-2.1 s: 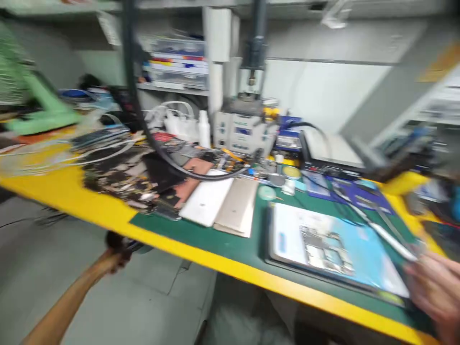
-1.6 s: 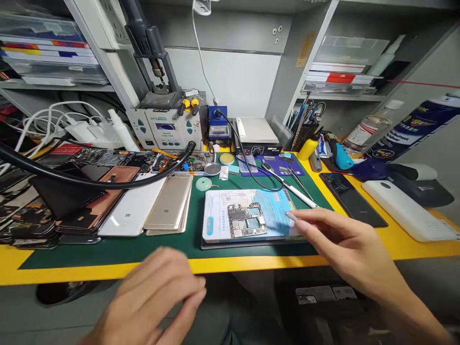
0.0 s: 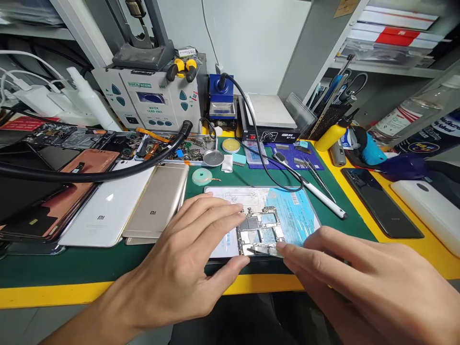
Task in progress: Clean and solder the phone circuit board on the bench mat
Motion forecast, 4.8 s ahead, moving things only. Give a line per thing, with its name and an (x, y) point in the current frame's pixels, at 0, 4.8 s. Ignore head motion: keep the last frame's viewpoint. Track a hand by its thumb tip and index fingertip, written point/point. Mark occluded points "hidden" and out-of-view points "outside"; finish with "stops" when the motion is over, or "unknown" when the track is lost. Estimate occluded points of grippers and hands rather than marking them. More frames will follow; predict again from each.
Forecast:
gold-handled craft knife: (269, 250) outside
right hand: (302, 262)/(286, 262) outside

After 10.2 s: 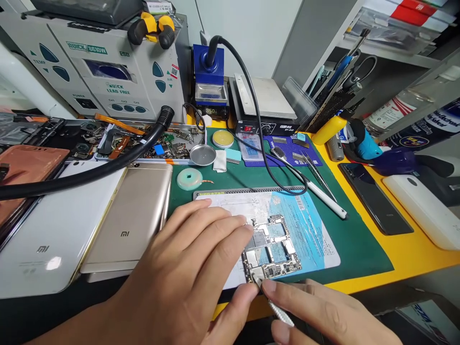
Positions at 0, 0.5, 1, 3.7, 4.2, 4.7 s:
phone circuit board: (269, 249) (269, 252) (271, 258) (266, 259) stops

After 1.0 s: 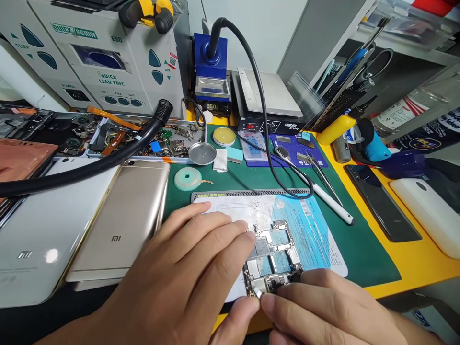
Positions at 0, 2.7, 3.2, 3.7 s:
right hand: outside/(257, 319) (261, 344)/(262, 319) outside/(270, 328) outside/(279, 344)

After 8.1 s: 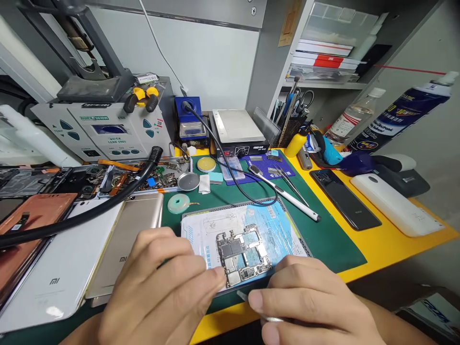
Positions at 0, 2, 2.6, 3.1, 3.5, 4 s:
gold-handled craft knife: (264, 314) (300, 190) (303, 198) (301, 204) stops
phone circuit board: (243, 255) (243, 255) (243, 260) (245, 264) (245, 261) (245, 259)
left hand: (199, 266)/(214, 275) (213, 292)/(220, 246) (209, 281)/(226, 236) (210, 283)/(227, 243) (228, 282)/(228, 232) (218, 274)/(230, 243)
right hand: (276, 328)/(273, 338) (270, 217)/(275, 215) (274, 235)/(280, 224) (266, 247)/(277, 233) stops

